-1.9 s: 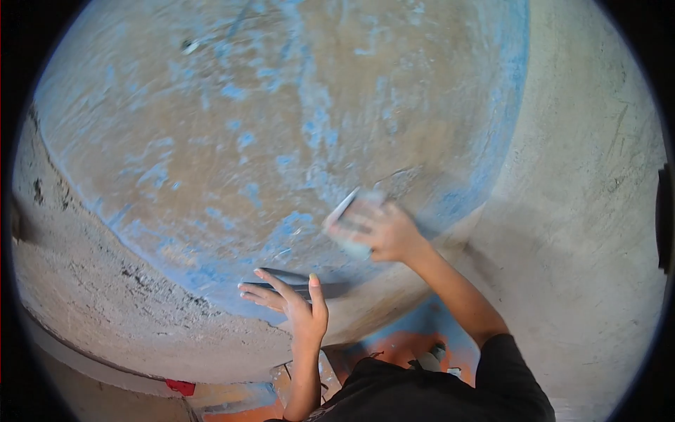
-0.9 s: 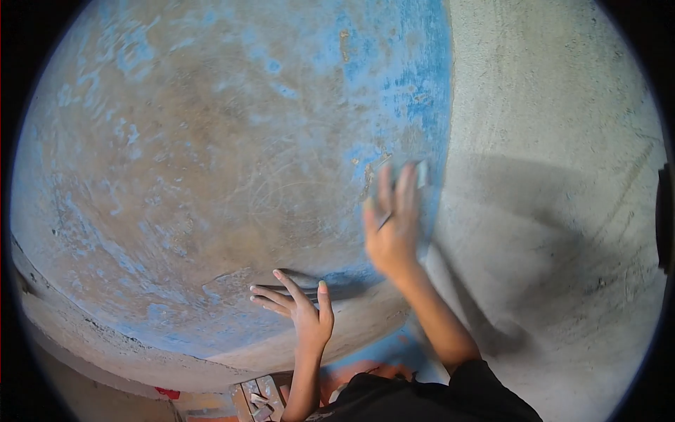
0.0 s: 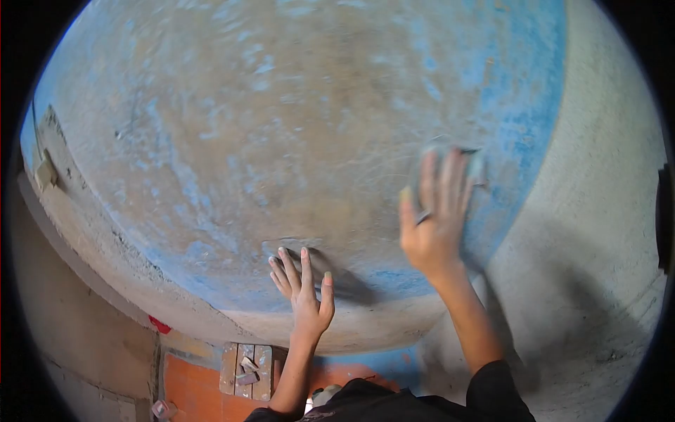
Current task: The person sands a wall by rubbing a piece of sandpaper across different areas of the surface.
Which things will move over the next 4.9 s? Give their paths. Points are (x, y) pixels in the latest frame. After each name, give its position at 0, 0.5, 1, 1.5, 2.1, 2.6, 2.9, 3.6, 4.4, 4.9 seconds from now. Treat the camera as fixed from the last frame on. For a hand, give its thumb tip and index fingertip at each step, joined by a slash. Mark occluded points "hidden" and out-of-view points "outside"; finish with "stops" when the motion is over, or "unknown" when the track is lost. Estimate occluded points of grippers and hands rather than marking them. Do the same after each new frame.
folded pale blue sandpaper: (448, 179) (281, 223) (155, 192) (206, 273) (222, 280) (319, 261) (356, 266) (455, 231) (431, 242) (290, 245)
left hand: (328, 277)/(303, 249) (234, 285)/(219, 261) (201, 301)/(192, 279) unknown
right hand: (405, 200)/(425, 151) (287, 246)/(254, 213) (166, 217)/(141, 186) (218, 287)/(193, 262) (240, 292)/(215, 266) (287, 268)/(282, 244) (325, 281)/(318, 259) (417, 255)/(427, 222) (390, 266)/(399, 229) (280, 270)/(268, 235)

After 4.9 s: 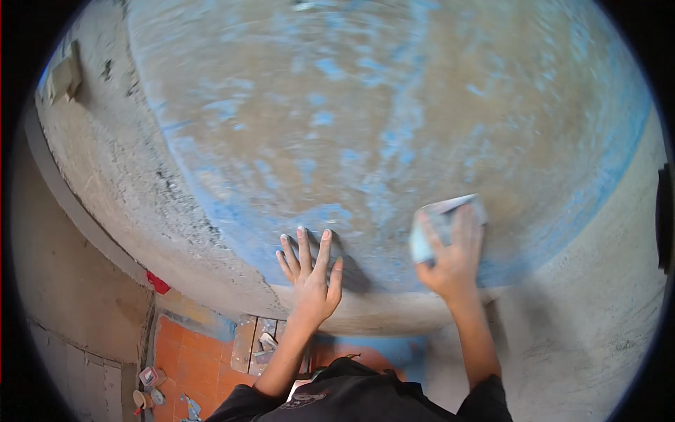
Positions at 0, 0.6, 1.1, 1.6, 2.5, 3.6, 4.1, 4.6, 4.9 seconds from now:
folded pale blue sandpaper: (446, 227) (286, 244) (395, 282) (338, 278) (465, 280) (526, 222) (561, 148) (416, 120) (345, 172)
left hand: (338, 263)/(327, 233) (262, 269)/(244, 239) (287, 277)/(253, 241) unknown
right hand: (418, 251)/(426, 212) (280, 266)/(262, 237) (364, 276)/(390, 264) (331, 287)/(342, 265) (429, 287)/(453, 271) (510, 247)/(519, 215) (518, 181)/(535, 136) (384, 164)/(361, 105) (318, 219)/(289, 177)

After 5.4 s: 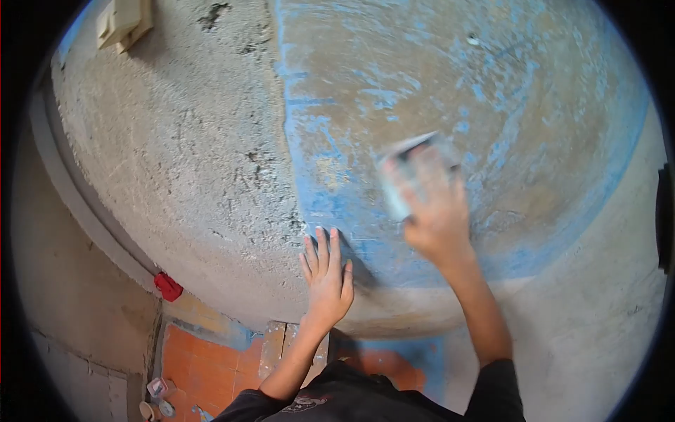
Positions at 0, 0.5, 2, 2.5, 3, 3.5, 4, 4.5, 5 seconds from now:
folded pale blue sandpaper: (419, 174) (383, 257) (465, 269) (523, 260) (572, 237) (591, 209) (594, 205) (588, 210) (569, 206)
left hand: (347, 265)/(333, 231) (343, 273)/(339, 238) (406, 271)/(385, 235) (472, 272)/(458, 237) (525, 268)/(518, 237) (532, 262)/(529, 235) unknown
right hand: (403, 207)/(385, 167) (374, 267)/(376, 239) (446, 275)/(468, 263) (495, 268)/(510, 251) (549, 246)/(567, 226) (573, 216)/(592, 195) (578, 214)/(592, 190) (572, 216)/(587, 197) (553, 217)/(568, 193)

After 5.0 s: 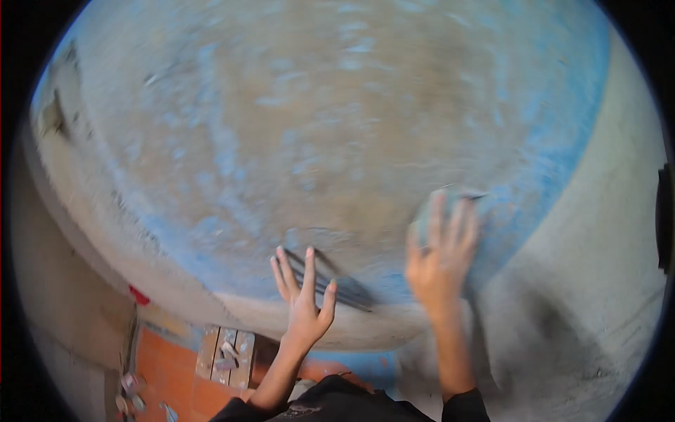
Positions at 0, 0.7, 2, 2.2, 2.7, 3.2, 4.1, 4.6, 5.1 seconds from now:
folded pale blue sandpaper: (447, 216) (219, 143) (129, 151) (130, 157) (174, 225) (275, 252) (404, 284) (454, 278) (521, 231)
right hand: (418, 235)/(440, 196) (212, 189)/(207, 133) (135, 192)/(115, 153) (139, 198)/(118, 154) (177, 262)/(158, 223) (247, 261)/(265, 237) (358, 285)/(406, 276) (420, 286)/(458, 268) (486, 243)/(521, 221)

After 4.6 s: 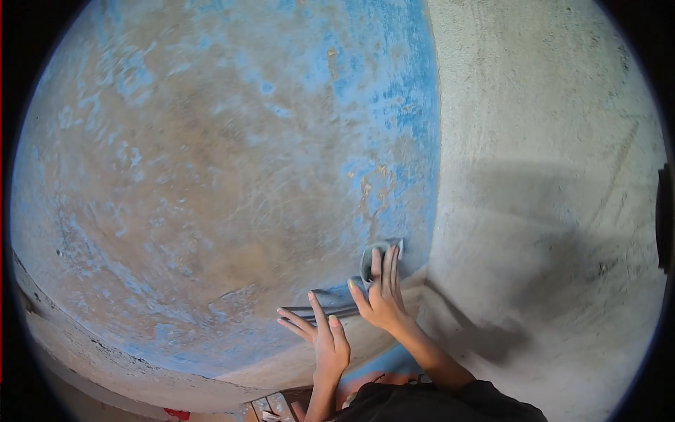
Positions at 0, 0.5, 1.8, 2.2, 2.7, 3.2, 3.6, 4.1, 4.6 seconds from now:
folded pale blue sandpaper: (381, 261) (411, 182) (285, 259) (169, 283) (152, 345) (212, 331) (235, 341) (292, 321) (404, 254)
right hand: (353, 286)/(378, 250) (376, 219)/(404, 172) (296, 292)/(265, 252) (180, 309)/(158, 273) (167, 371)/(143, 348) (204, 347)/(200, 325) (225, 361)/(228, 338) (262, 341)/(285, 317) (370, 268)/(397, 247)

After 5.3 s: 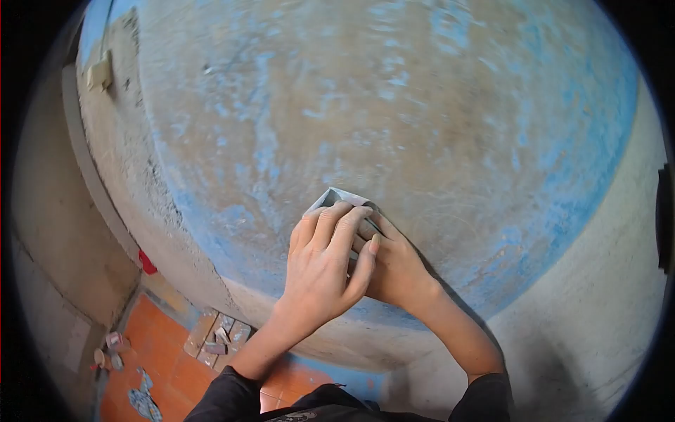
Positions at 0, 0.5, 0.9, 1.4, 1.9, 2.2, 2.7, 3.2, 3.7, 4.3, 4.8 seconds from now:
folded pale blue sandpaper: (340, 214) (333, 217) (356, 272) (269, 230) (293, 263) (346, 307) (332, 301) (336, 297) (278, 288) (209, 244) (211, 237)
left hand: (371, 248)/(366, 208) (383, 253)/(323, 199) (390, 290)/(350, 261) (312, 233)/(261, 224) (329, 262)/(281, 255) (366, 300)/(327, 293) (353, 304)/(321, 292) (362, 298)/(325, 288) (300, 289)/(270, 280) (228, 250)/(206, 237) (233, 243)/(207, 229)
right hand: (348, 260)/(336, 237) (358, 291)/(356, 268) (415, 268)/(421, 249) (416, 285)/(414, 272) (423, 294)/(418, 281) (419, 290)/(414, 276) (413, 288)/(411, 271) (402, 290)/(398, 277) (354, 286)/(350, 272) unknown

